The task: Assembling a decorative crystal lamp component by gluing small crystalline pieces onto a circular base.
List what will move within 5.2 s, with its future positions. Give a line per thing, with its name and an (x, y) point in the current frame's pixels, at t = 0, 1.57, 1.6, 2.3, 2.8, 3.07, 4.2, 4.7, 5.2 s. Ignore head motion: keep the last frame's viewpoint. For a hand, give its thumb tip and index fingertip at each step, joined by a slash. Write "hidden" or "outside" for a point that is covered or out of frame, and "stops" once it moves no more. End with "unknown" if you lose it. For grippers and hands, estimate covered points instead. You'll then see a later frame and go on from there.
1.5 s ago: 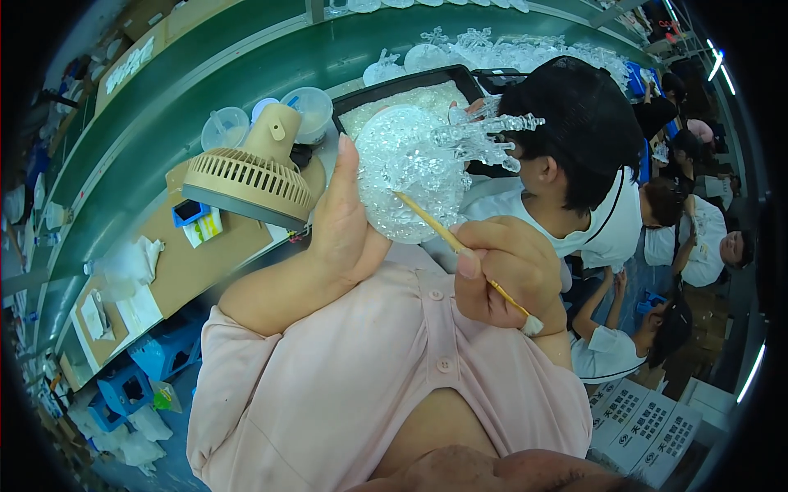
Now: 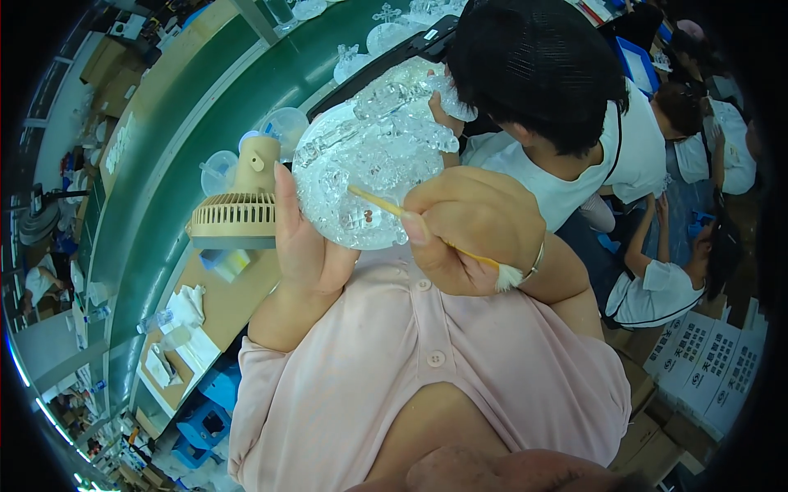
clear crystal ornament on round white base: (367, 170) (349, 52) (358, 50) (348, 35) (336, 55) (332, 66) (313, 179) (309, 177) (298, 180)
thin wooden brush with white bristles: (433, 234) (398, 142) (396, 139) (385, 123) (394, 136) (402, 141) (507, 179) (451, 205) (428, 224)
left hand: (270, 172)/(330, 131) (299, 26)/(308, 1) (318, 36)/(320, 10) (330, 14)/outside (313, 46)/(302, 15) (313, 64)/(300, 32) (246, 186)/(285, 142) (245, 188)/(283, 147) (249, 202)/(271, 153)
right hand: (415, 215)/(432, 219) (392, 95)/(387, 104) (394, 91)/(388, 99) (387, 73)/(379, 81) (392, 88)/(383, 95) (394, 96)/(381, 105) (645, 236)/(531, 133) (452, 220)/(458, 205) (442, 250)/(433, 232)

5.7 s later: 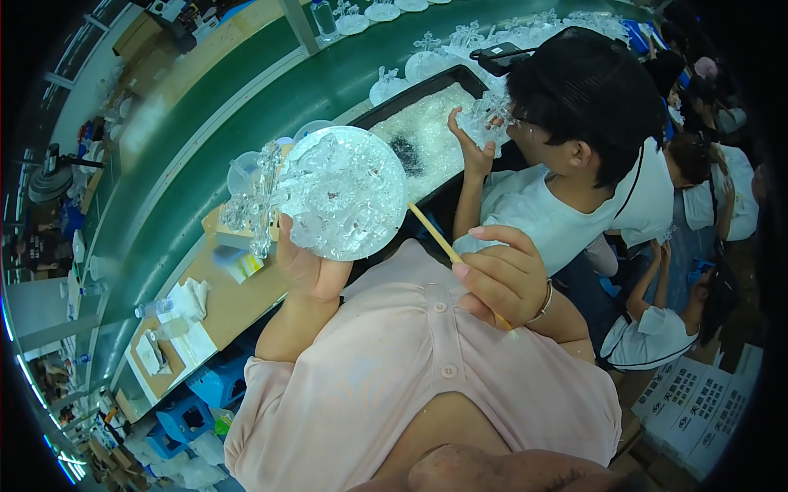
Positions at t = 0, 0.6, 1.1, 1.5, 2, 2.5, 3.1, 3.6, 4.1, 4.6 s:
clear crystal ornament on round white base: (332, 194) (343, 188) (356, 193) (367, 205) (362, 204) (365, 217) (377, 218) (376, 221) (378, 217) (380, 227)
thin wooden brush with white bristles: (461, 264) (440, 240) (450, 223) (458, 228) (465, 233) (453, 185) (454, 190) (457, 191) (463, 174) (466, 191)
left hand: (267, 220)/(304, 172) (300, 205)/(323, 168) (314, 205)/(335, 168) (318, 216)/(343, 177) (318, 218)/(338, 175) (317, 238)/(354, 173) (340, 245)/(364, 188) (330, 236)/(359, 194) (338, 224)/(366, 183) (318, 241)/(348, 195)
right hand: (456, 298)/(461, 271) (433, 254)/(440, 237) (446, 237)/(449, 219) (459, 245)/(460, 229) (464, 254)/(465, 234) (457, 197)/(440, 180) (434, 193)/(435, 204) (437, 197)/(437, 204) (457, 173)/(446, 177) (447, 205)/(444, 197)

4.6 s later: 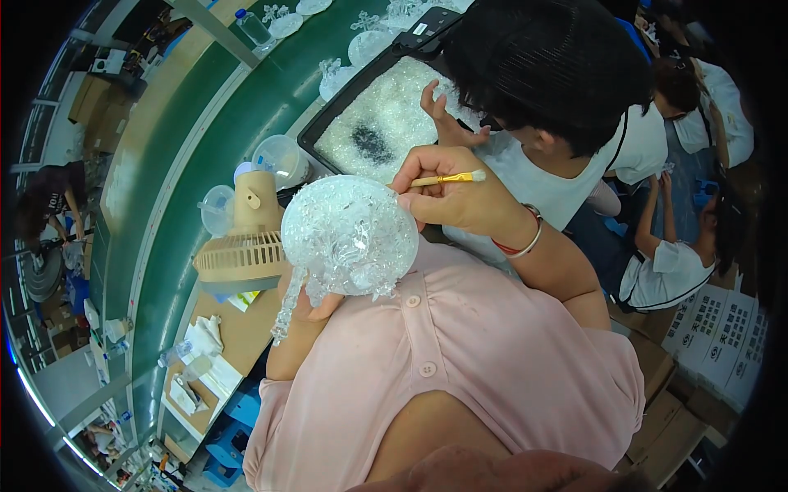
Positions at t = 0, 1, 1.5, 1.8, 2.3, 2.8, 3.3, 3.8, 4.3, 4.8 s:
clear crystal ornament on round white base: (346, 239) (342, 234) (317, 206) (299, 201) (297, 201) (303, 202) (316, 211) (327, 212) (339, 221) (344, 225)
thin wooden brush with white bristles: (421, 183) (412, 183) (408, 171) (415, 234) (400, 243) (396, 237) (413, 235) (419, 226) (427, 221) (437, 224)
left hand: (284, 274)/(309, 211) (264, 264)/(303, 196) (264, 235)/(289, 187) (246, 232)/(270, 184) (242, 233)/(270, 184) (259, 218)/(284, 181) (255, 226)/(290, 183) (270, 221)/(308, 185) (284, 219)/(320, 190) (291, 219)/(328, 194)
right hand: (402, 205)/(398, 196) (399, 204)/(384, 194) (395, 180)/(392, 177) (423, 242)/(414, 230) (401, 264)/(404, 250) (396, 251)/(401, 244) (421, 243)/(413, 238) (428, 229)/(421, 227) (438, 223)/(433, 223) (446, 232)/(440, 231)

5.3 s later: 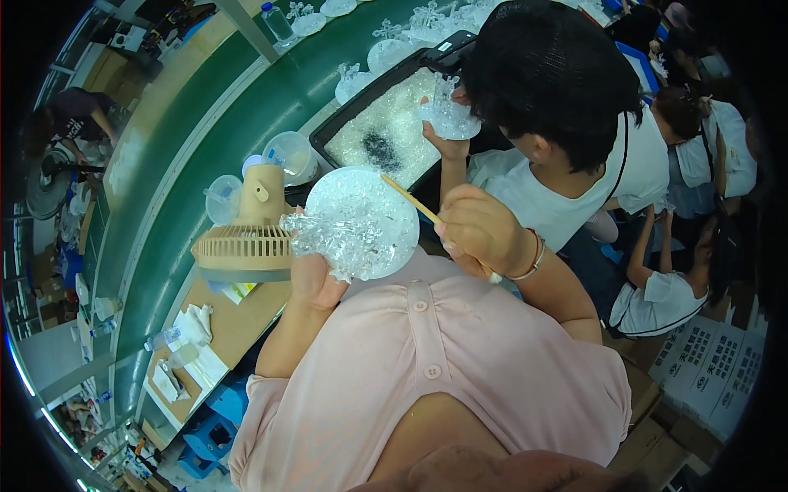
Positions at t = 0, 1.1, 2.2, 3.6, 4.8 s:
clear crystal ornament on round white base: (355, 226) (360, 224) (351, 225) (336, 210) (325, 226)
thin wooden brush with white bristles: (440, 225) (440, 171) (406, 165) (396, 163) (403, 186)
left hand: (296, 212)/(343, 194) (290, 209)/(347, 187) (268, 221)/(321, 191) (261, 208)/(295, 177) (246, 227)/(279, 188)
right hand: (452, 234)/(448, 235) (437, 171)/(417, 180) (395, 182)/(397, 175) (392, 179)/(391, 170) (384, 198)/(393, 207)

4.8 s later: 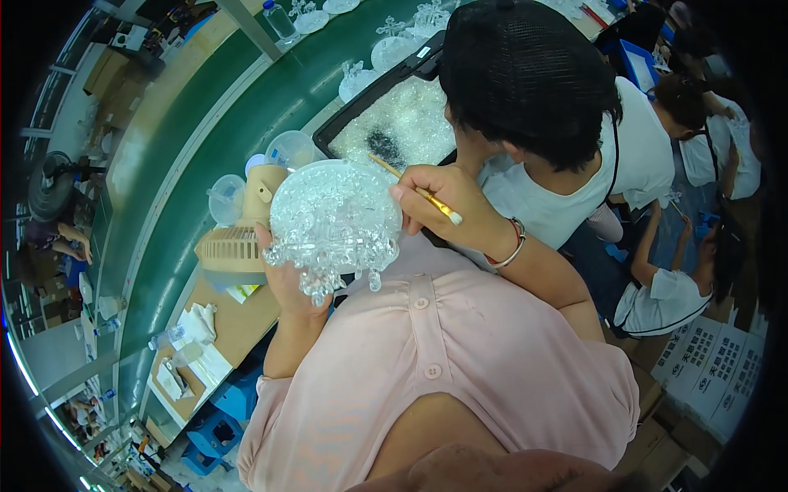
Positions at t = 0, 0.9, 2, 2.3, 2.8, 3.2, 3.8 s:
clear crystal ornament on round white base: (335, 226) (331, 216) (361, 241) (369, 235) (362, 222) (362, 218) (387, 236)
thin wooden brush with white bristles: (415, 187) (405, 178) (425, 175) (426, 173) (432, 133) (434, 169) (434, 163)
left hand: (254, 227)/(288, 187) (264, 220)/(299, 185) (265, 224)/(325, 189) (270, 219)/(336, 189) (277, 205)/(342, 182) (272, 205)/(335, 179) (301, 202)/(370, 191)
right hand: (396, 199)/(404, 208) (396, 210)/(391, 198) (409, 194)/(409, 194) (406, 184)/(422, 194) (411, 146)/(409, 144) (416, 184)/(410, 180) (425, 167)/(413, 179)

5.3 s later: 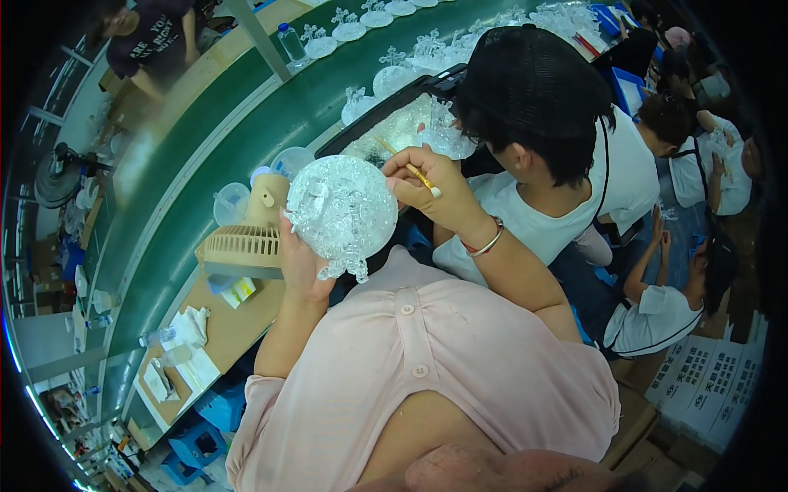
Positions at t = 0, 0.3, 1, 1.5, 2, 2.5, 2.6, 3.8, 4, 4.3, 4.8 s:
clear crystal ornament on round white base: (342, 212) (349, 218) (357, 222) (361, 225) (372, 224) (362, 237) (361, 237) (355, 236) (350, 231) (362, 217) (356, 220)
thin wooden brush with white bristles: (408, 165) (407, 172) (407, 173) (408, 171) (410, 170) (422, 176) (424, 178) (407, 176) (396, 167) (416, 172) (402, 165)
left hand: (281, 209)/(318, 182) (287, 212)/(324, 186) (302, 207)/(339, 190) (306, 204)/(344, 192) (317, 200)/(352, 191) (302, 209)/(345, 193) (302, 209)/(345, 194) (299, 217)/(334, 201) (293, 214)/(329, 195) (303, 211)/(336, 195) (305, 203)/(338, 189)
right hand: (388, 180)/(387, 179) (388, 180)/(396, 191) (389, 185)/(395, 191) (396, 187)/(396, 188) (394, 177)/(405, 188) (411, 197)/(401, 188) (411, 200)/(401, 191) (391, 200)/(391, 194) (381, 191)/(380, 185) (397, 192)/(391, 177) (387, 173)/(380, 165)

